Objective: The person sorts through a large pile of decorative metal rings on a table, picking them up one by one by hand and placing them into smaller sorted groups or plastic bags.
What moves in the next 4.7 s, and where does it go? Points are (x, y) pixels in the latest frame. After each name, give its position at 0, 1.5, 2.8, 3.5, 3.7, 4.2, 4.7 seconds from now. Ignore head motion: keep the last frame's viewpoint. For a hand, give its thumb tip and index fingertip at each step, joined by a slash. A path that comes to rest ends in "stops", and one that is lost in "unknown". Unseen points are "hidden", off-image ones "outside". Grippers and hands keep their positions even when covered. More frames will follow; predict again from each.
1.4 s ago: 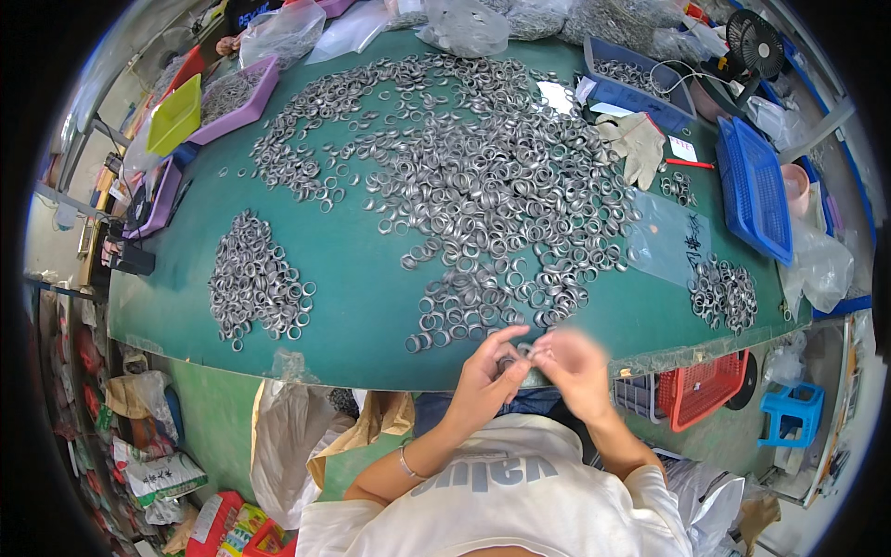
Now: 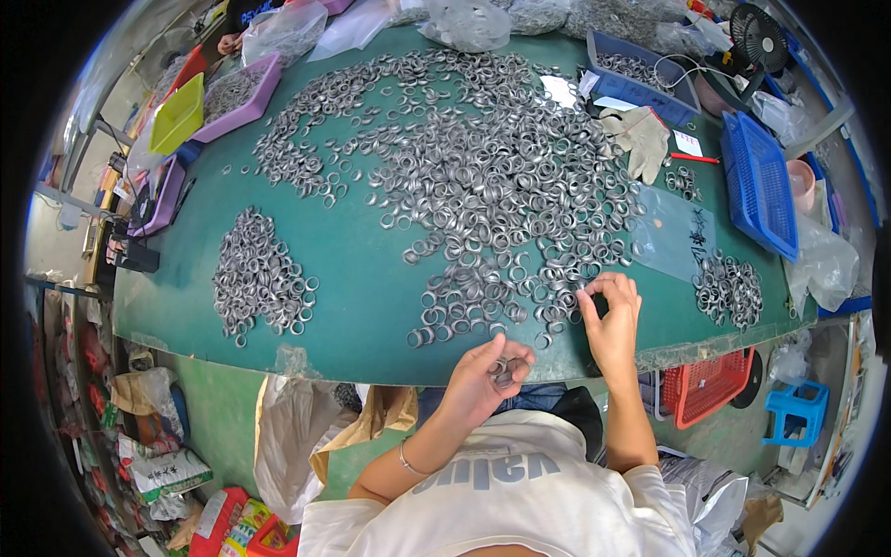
handful of metal rings: (503, 370) (513, 377) (515, 371) (501, 363) (496, 371) (487, 364) (287, 280)
silver metal ring: hidden hidden (555, 327) (533, 357) hidden hidden hidden
silver metal ring: hidden hidden hidden hidden (554, 307) (513, 353) hidden
left hand: (502, 336)/(523, 347) (527, 355)/(542, 352) (517, 343)/(538, 338) (523, 356)/(529, 348) (502, 343)/(513, 347) (514, 354)/(522, 346) (295, 284)/(292, 272)
right hand: (583, 296)/(592, 294) (599, 292)/(600, 288) (553, 338)/(564, 329) (548, 347)/(544, 352) (558, 307)/(563, 300) (526, 360)/(517, 354) (517, 319)/(522, 307)

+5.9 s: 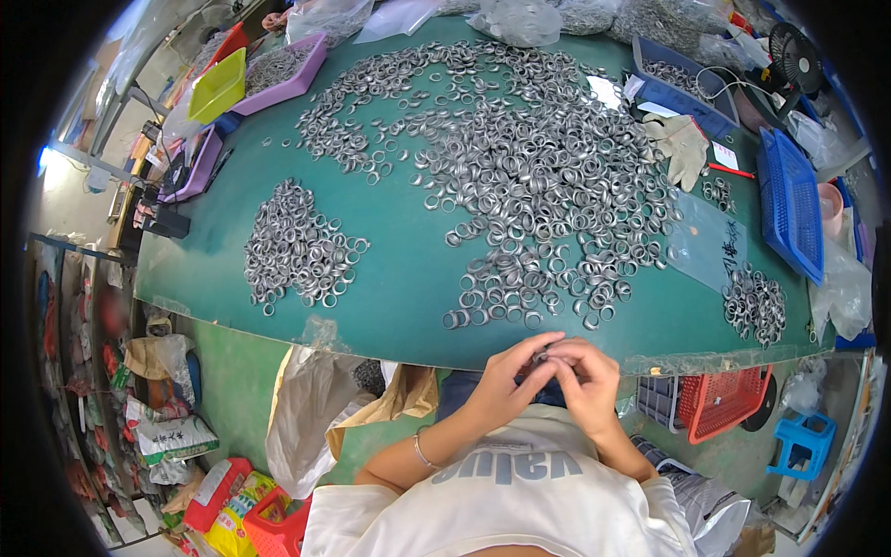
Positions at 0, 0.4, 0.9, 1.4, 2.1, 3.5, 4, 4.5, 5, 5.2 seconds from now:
handful of metal rings: (530, 366) (521, 366) (522, 367) (502, 366) (516, 354) (521, 366) (522, 351) (519, 373) (531, 348) (531, 367)
silver metal ring: hidden (586, 277) (537, 352) hidden hidden hidden hidden hidden hidden hidden
silver metal ring: hidden hidden hidden (557, 312) (534, 345) hidden hidden hidden hidden hidden
silver metal ring: hidden hidden hidden hidden hidden (581, 281) (540, 339) hidden hidden hidden
left hand: (552, 367)/(557, 331) (529, 359)/(548, 347) (524, 356)/(546, 348) (502, 358)/(525, 341) (533, 345)/(544, 332) (525, 346)/(544, 343) (540, 341)/(549, 326) (536, 347)/(550, 334) (546, 341)/(555, 320) (542, 345)/(559, 330)
right hand: (553, 360)/(552, 349) (585, 286)/(587, 274) (552, 358)/(551, 349) (566, 315)/(566, 313) (545, 355)/(542, 346) (581, 295)/(584, 283) (548, 345)/(547, 343) (581, 267)/(572, 254) (555, 331)/(553, 327) (600, 302)/(595, 300)

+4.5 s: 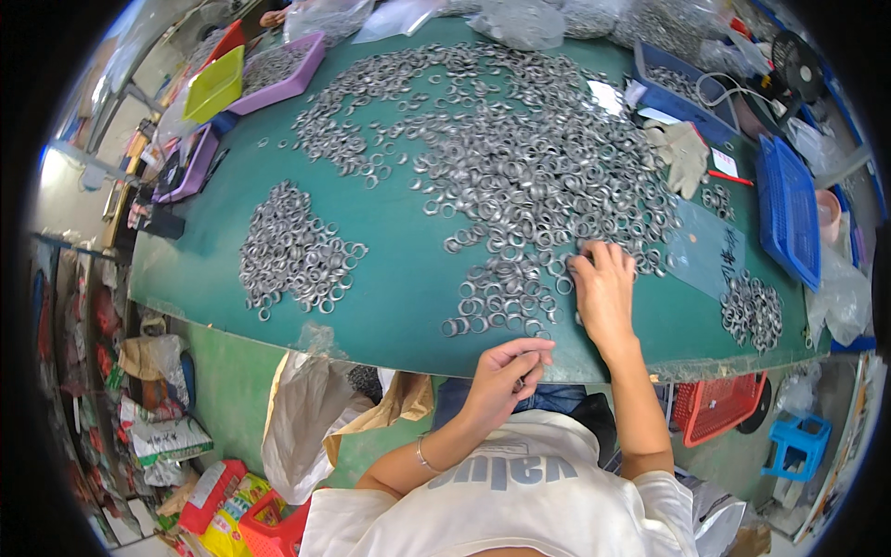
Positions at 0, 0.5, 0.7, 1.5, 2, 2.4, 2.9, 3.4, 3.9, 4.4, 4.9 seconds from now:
handful of metal rings: (519, 382) (531, 356) (532, 375) (524, 362) (527, 367) (527, 368) (526, 383) (527, 385) (523, 381) (527, 365) (533, 363)
silver metal ring: hidden hidden (592, 316) (556, 348) hidden hidden hidden hidden hidden hidden hidden
left hand: (537, 355)/(550, 343) (547, 350)/(556, 328) (543, 354)/(559, 339) (548, 351)/(557, 336) (531, 342)/(547, 338) (549, 362)/(556, 349) (532, 351)/(545, 370) (539, 356)/(554, 348) (537, 353)/(547, 352) (510, 331)/(550, 325) (502, 324)/(556, 316)
right hand: (582, 275)/(574, 262) (556, 340)/(554, 336) (601, 311)/(596, 309) (560, 352)/(560, 344) (610, 280)/(611, 272) (557, 369)/(562, 362) (607, 314)/(606, 300) (611, 307)/(613, 302) (581, 338)/(579, 333) (595, 313)/(597, 308) (592, 323)/(590, 316)

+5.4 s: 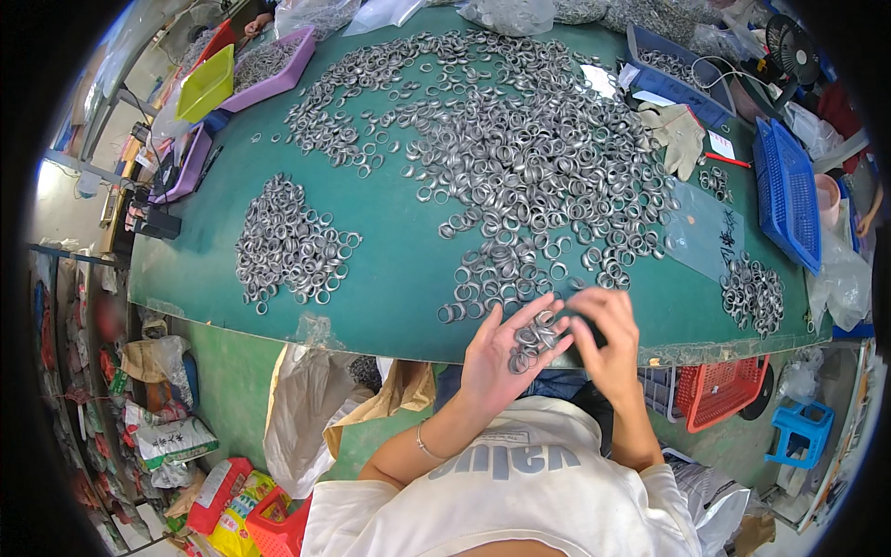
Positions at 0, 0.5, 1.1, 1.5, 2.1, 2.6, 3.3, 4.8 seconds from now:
handful of metal rings: (535, 340) (534, 342) (519, 346) (514, 352) (517, 359) (520, 346) (514, 345) (529, 357)
silver metal ring: hidden hidden hidden hidden (569, 281) (547, 336) hidden hidden
left hand: (496, 303)/(549, 297) (529, 313)/(552, 311) (522, 313)/(537, 313) (521, 319)/(536, 315) (528, 331)/(540, 316) (544, 341)/(549, 322) (539, 336)/(546, 324) (528, 320)/(546, 323)
right hand: (575, 323)/(575, 306) (621, 321)/(626, 315) (610, 308)/(621, 280) (549, 318)/(550, 300) (576, 294)/(576, 287) (555, 339)/(546, 334) (555, 332)/(547, 323) (545, 336)/(543, 332)

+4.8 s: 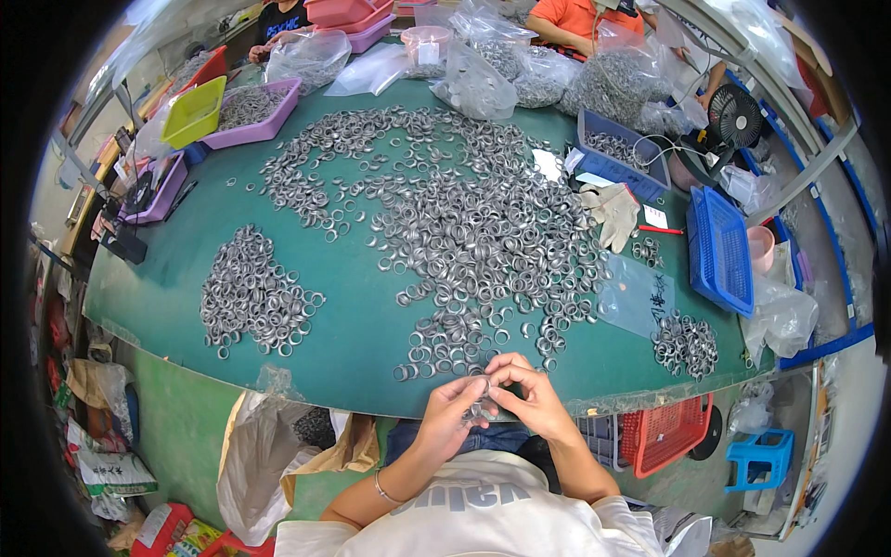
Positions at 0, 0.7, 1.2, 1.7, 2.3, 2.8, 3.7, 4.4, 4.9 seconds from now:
silver metal ring: hidden (527, 323) (519, 355) (487, 388) hidden hidden hidden hidden hidden
silver metal ring: hidden hidden hidden hidden hidden hidden (546, 335) (548, 349) (496, 387)
left hand: (474, 379)/(490, 382) (484, 396)/(488, 390) (484, 388)/(495, 379) (484, 386)/(495, 376) (485, 389)/(494, 378) (484, 390)/(493, 382) (485, 389)/(492, 382) (486, 390)/(492, 384) (494, 396)/(499, 382)
right hand: (490, 392)/(488, 389) (529, 329)/(532, 318) (522, 352)/(522, 349) (493, 390)/(491, 382) (532, 354)/(544, 326) (534, 348)/(540, 332) (553, 335)/(549, 326) (552, 347)/(552, 338) (505, 395)/(504, 389)

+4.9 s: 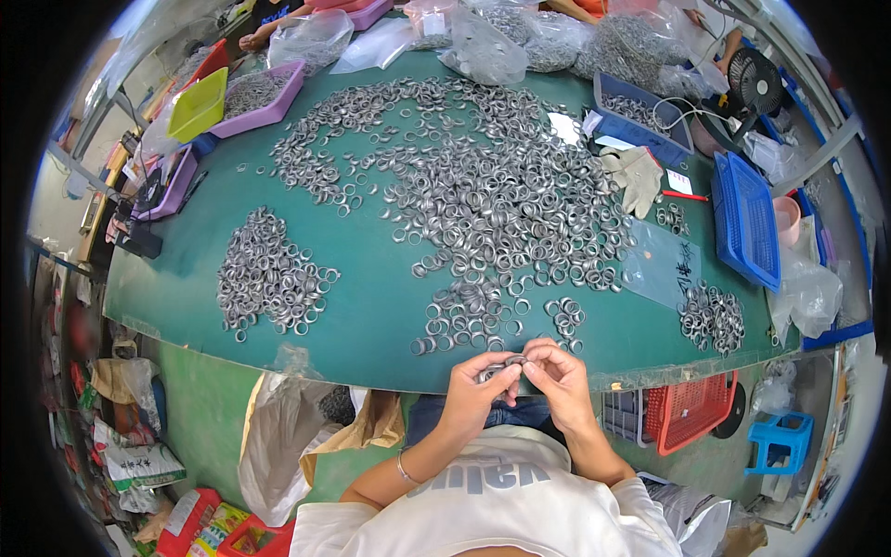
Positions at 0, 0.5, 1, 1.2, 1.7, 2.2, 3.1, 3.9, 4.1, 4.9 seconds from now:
handful of metal rings: (491, 373) (497, 386) (498, 383) (496, 378) (365, 318) (293, 283) hidden hidden hidden hidden
silver metal ring: hidden hidden (559, 342) (526, 368) hidden hidden hidden hidden hidden hidden
left hand: (514, 370)/(519, 356) (509, 367)/(518, 360) (514, 371)/(521, 358) (521, 373)/(528, 361) (386, 311)/(388, 303) (309, 287)/(302, 277) (461, 377)/(468, 346) (533, 376)/(543, 361) (524, 372)/(535, 366) (515, 373)/(528, 364)
right hand: (525, 369)/(525, 363) (565, 351)/(562, 342) (564, 345)/(559, 341) (543, 368)/(537, 366) (577, 325)/(582, 314) (580, 323)/(586, 317) (566, 371)/(568, 368) (552, 366)/(548, 367) (556, 351)/(557, 351) (569, 339)/(571, 335)

